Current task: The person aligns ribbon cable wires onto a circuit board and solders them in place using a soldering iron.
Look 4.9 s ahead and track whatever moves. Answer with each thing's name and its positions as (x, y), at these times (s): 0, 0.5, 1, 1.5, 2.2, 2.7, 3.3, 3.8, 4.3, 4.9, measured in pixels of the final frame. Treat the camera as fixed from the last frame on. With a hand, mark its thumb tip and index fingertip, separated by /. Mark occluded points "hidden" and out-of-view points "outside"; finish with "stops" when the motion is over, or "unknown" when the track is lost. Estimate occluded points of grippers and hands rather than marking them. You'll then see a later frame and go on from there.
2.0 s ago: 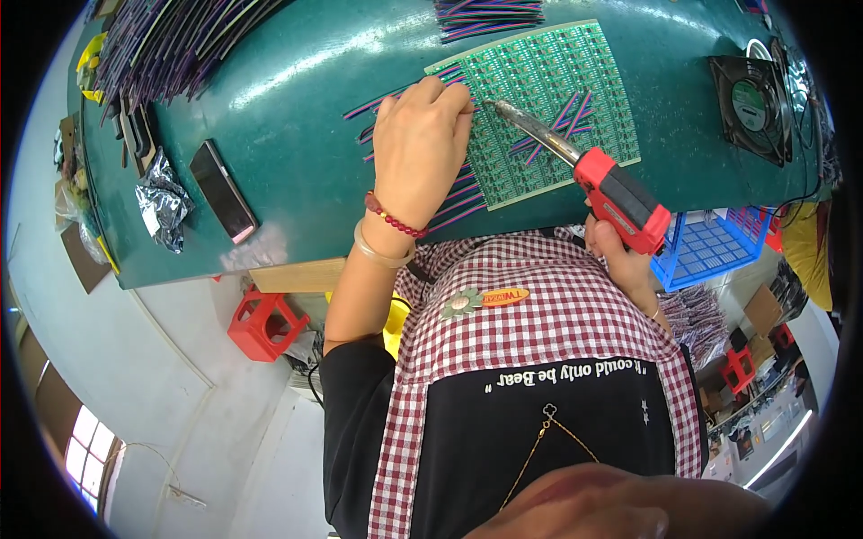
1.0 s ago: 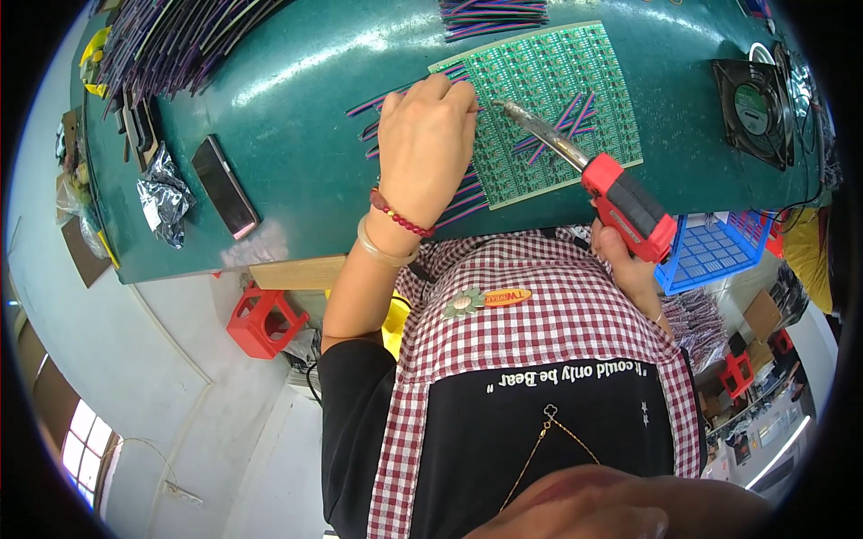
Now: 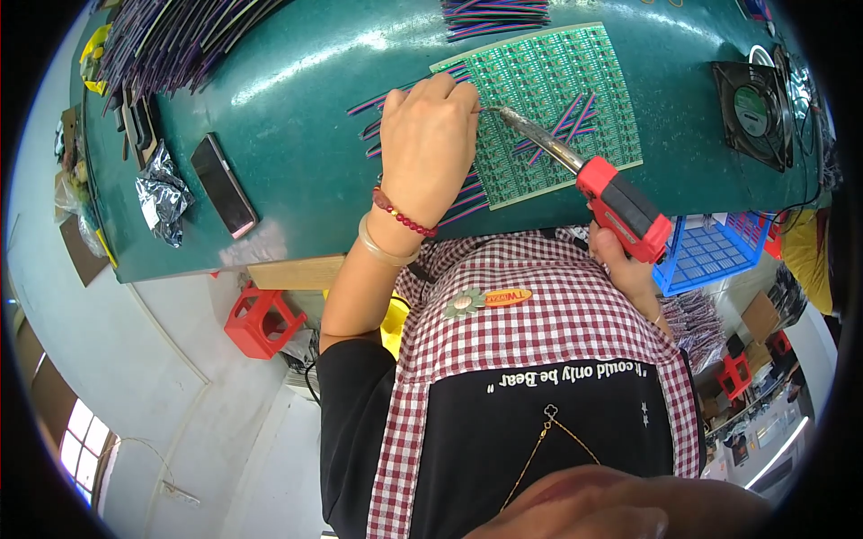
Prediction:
red soldering gun: (600, 181) (597, 176) (597, 174) (600, 177) (633, 174) (592, 161) (606, 163) (644, 163) (800, 226) (804, 167)
short ribbon wire: (568, 115) (568, 115) (568, 115) (568, 115) (568, 115) (568, 115) (568, 115) (566, 108) (564, 102) (530, 95)
right hand: (586, 235)/(589, 219) (589, 232)/(591, 212) (590, 230)/(591, 210) (591, 232)/(594, 213) (618, 232)/(617, 203) (587, 211)/(589, 197) (598, 218)/(598, 207) (636, 213)/(627, 188) (779, 258)/(769, 214) (787, 164)/(776, 166)

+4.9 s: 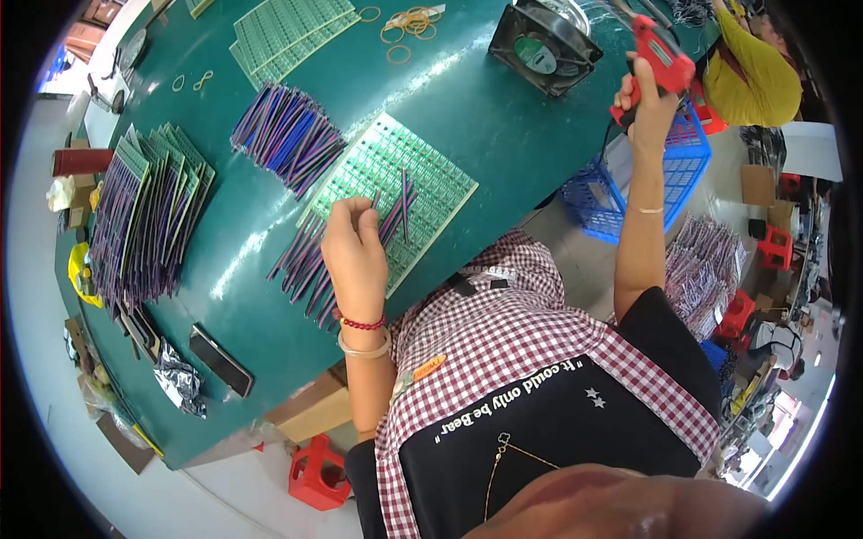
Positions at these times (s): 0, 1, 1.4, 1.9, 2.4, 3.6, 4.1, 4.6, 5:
red soldering gun: (649, 40) (459, 150) (466, 141) (473, 205) (476, 216) (480, 218) (484, 217) (475, 224) (473, 228)
short ribbon wire: (374, 203) (416, 260) (385, 252) (340, 241) stops
left hand: (369, 210)/(364, 211) (437, 250)/(422, 246) (396, 246)/(390, 245) (347, 241)/(343, 243) stops
right hand: (634, 57)/(629, 70) (445, 241)/(443, 206) (463, 217)/(460, 175) (486, 246)/(474, 229) (489, 264)/(481, 242) (494, 267)/(486, 244) (494, 264)/(488, 245) (486, 269)/(482, 254) (485, 269)/(484, 255)

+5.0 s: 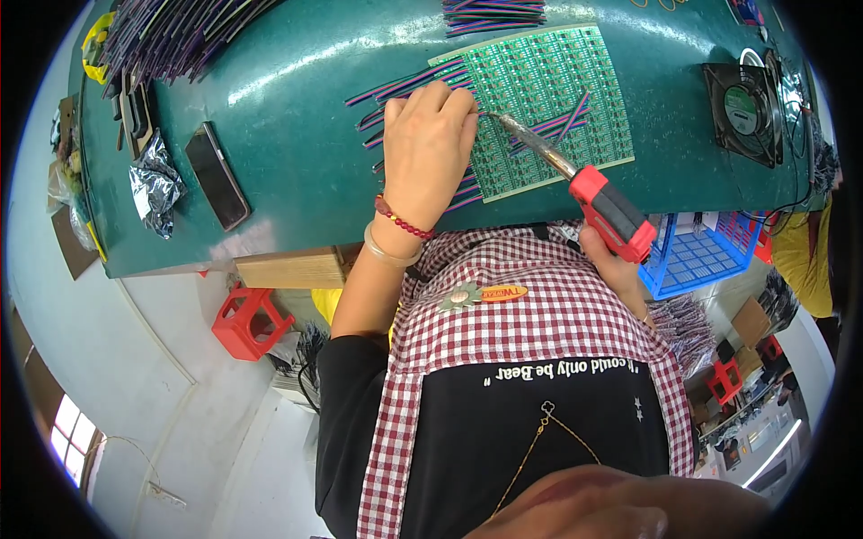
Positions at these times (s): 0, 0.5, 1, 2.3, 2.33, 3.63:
red soldering gun: (591, 189) (610, 187) (691, 171) (622, 181) (617, 182) (591, 192)
short ribbon wire: (572, 120) (572, 120) (572, 120) (482, 126) (481, 126) hidden
left hand: (472, 117)/(468, 116) (472, 117)/(467, 114) (495, 116)/(495, 112) (468, 124)/(465, 123) (468, 127)/(467, 125) unknown
right hand: (577, 233)/(584, 218) (588, 236)/(594, 211) (670, 217)/(658, 177) (619, 234)/(609, 195) (611, 234)/(601, 197) (577, 244)/(578, 220)

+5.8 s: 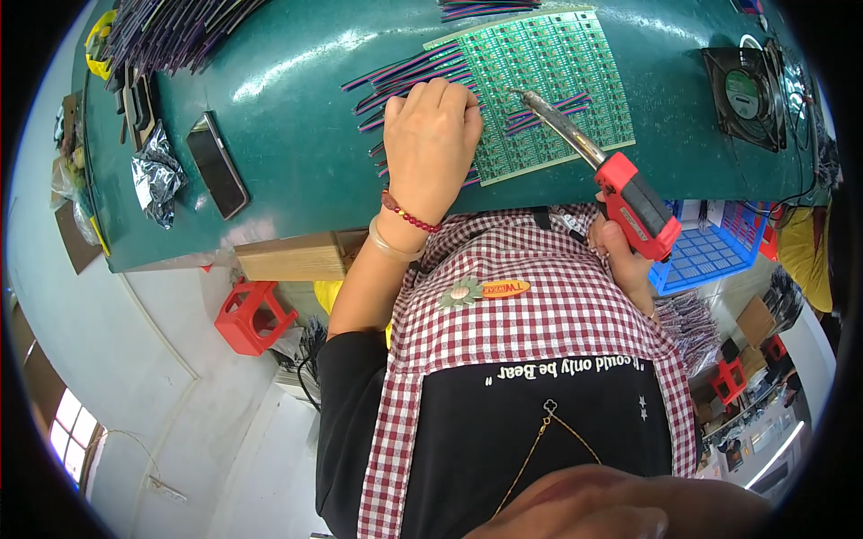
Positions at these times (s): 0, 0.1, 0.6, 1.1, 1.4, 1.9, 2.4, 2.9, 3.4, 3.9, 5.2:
red soldering gun: (618, 177) (622, 174) (684, 168) (707, 177) (637, 174) (598, 178) (601, 185) (603, 187) (601, 189) (615, 187) (673, 183)
short ribbon wire: (549, 106) (549, 106) (549, 106) (581, 82) (483, 113) (481, 111) (482, 114) (484, 114) (484, 115) (483, 114) hidden
short ribbon wire: hidden hidden hidden hidden (556, 107) (556, 107) (556, 107) (556, 107) (556, 107) (556, 107) (507, 87)
left hand: (471, 110)/(467, 109) (469, 111)/(465, 109) (516, 106)/(513, 102) (566, 87)/(555, 87) (473, 118)/(469, 113) (470, 119)/(468, 119) (469, 118)/(468, 119) (470, 118)/(467, 119) (471, 117)/(466, 118) (472, 118)/(467, 118) (496, 93)/(490, 91)
right hand: (600, 225)/(601, 198) (601, 224)/(602, 198) (656, 211)/(650, 178) (679, 218)/(672, 180) (628, 227)/(617, 189) (586, 229)/(587, 204) (586, 237)/(589, 210) (586, 239)/(590, 209) (585, 240)/(589, 209) (597, 237)/(597, 215) (658, 234)/(650, 186)

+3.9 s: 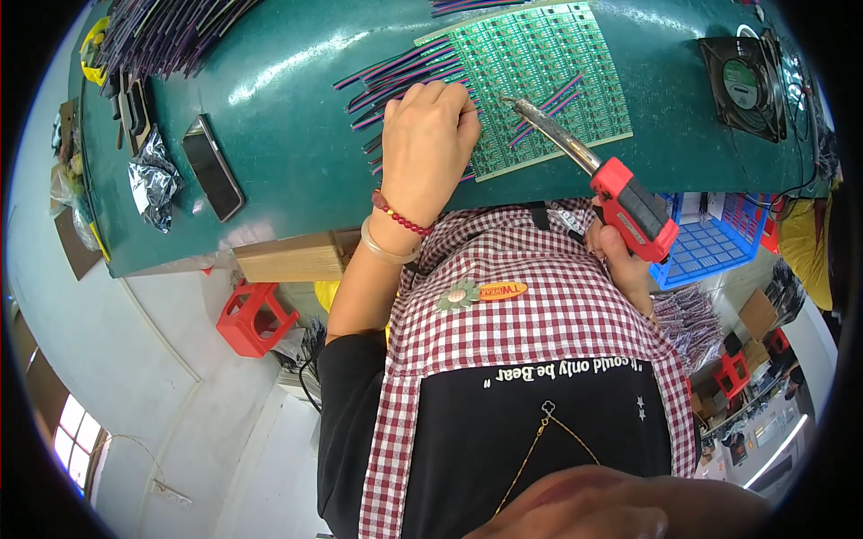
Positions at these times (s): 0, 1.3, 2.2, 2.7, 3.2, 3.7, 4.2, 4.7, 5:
red soldering gun: (614, 181) (672, 176) (594, 185) (599, 188) (595, 188) (598, 191) (602, 193) (608, 192) (593, 193)
short ribbon wire: (550, 100) (498, 81) (480, 119) stops
left hand: (466, 113)/(461, 114) (488, 88)/(483, 85) (467, 121)/(463, 125) stops
right hand: (595, 232)/(596, 210) (658, 227)/(648, 179) (581, 235)/(584, 206) (584, 238)/(586, 210) (583, 236)/(585, 208) (585, 239)/(587, 209) (586, 240)/(589, 216) (589, 242)/(593, 218) (580, 242)/(584, 220)

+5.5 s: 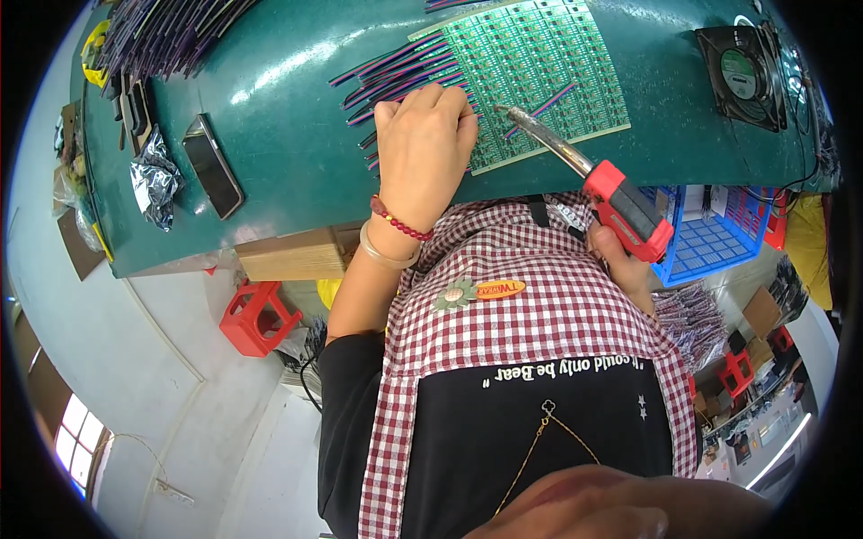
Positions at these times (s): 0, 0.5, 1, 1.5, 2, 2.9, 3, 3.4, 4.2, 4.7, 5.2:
red soldering gun: (607, 183) (687, 167) (694, 174) (631, 180) (596, 181) (596, 187) (604, 186) (591, 188) (599, 187) (607, 181) (590, 182)
short ribbon wire: (476, 115) (415, 138) (415, 138) hidden hidden hidden hidden hidden hidden hidden hidden
short ribbon wire: (542, 110) (542, 110) (513, 118) (482, 128) (481, 125) (482, 125) (482, 125) (482, 126) (482, 124) (481, 124) hidden
left hand: (466, 117)/(460, 120) (540, 98)/(535, 96) (548, 92)/(548, 84) (470, 129)/(469, 128) (469, 128)/(466, 130) (471, 126)/(468, 128) stops
right hand: (590, 234)/(594, 206) (665, 212)/(659, 178) (669, 216)/(663, 180) (617, 227)/(613, 196) (586, 231)/(588, 209) (584, 236)/(587, 212) (591, 234)/(596, 209) (583, 237)/(588, 216) (588, 237)/(592, 213) (593, 234)/(598, 205) (582, 233)/(585, 208)

